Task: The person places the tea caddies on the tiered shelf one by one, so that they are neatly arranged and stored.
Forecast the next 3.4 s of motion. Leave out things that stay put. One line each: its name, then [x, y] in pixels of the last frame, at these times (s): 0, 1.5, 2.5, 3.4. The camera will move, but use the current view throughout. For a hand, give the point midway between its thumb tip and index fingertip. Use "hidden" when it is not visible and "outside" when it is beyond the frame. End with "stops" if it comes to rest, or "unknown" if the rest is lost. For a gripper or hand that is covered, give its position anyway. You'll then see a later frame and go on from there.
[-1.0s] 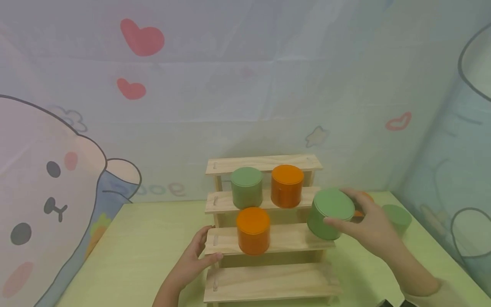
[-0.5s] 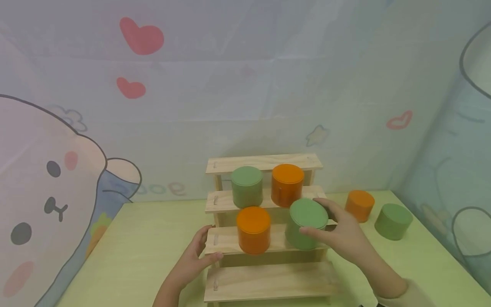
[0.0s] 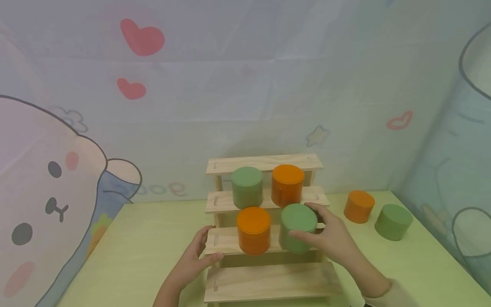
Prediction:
right hand: [293, 211] [289, 211] [309, 205] [378, 184]

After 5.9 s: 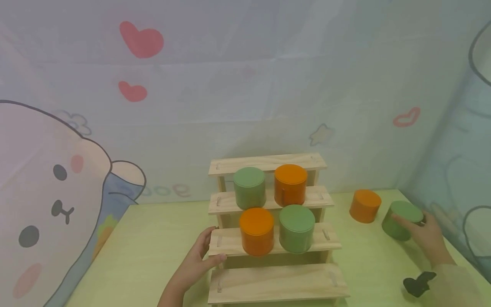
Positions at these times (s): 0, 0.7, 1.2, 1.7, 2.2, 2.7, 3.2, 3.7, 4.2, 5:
green tea caddy: [402, 221] [407, 201] [393, 199] [369, 219] [336, 247] [299, 274] [286, 277] [274, 280] [267, 278] [264, 278]
right hand: [396, 209] [398, 190] [386, 188] [364, 207] [333, 234] [294, 257] [281, 260] [269, 263] [263, 263] [259, 263]

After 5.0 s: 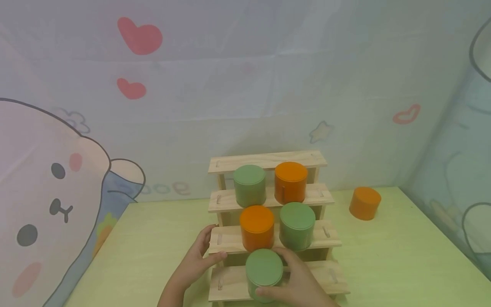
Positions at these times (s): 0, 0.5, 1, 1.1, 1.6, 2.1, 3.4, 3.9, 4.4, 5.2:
right hand: [260, 260] [259, 262] [258, 263] [259, 263] [259, 263] [273, 254] [359, 168] [362, 162] [366, 170] [360, 188]

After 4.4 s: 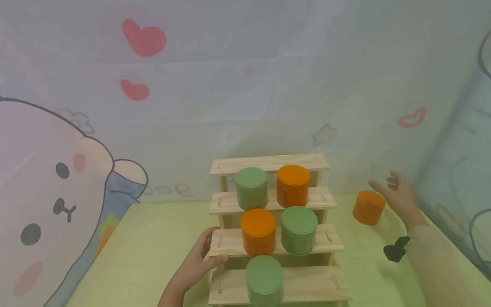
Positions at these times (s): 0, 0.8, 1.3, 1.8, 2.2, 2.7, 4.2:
orange tea caddy: [369, 208] [368, 208] [372, 207] [376, 206] [385, 213] [377, 233] [309, 280]
right hand: [371, 174] [364, 192] unknown

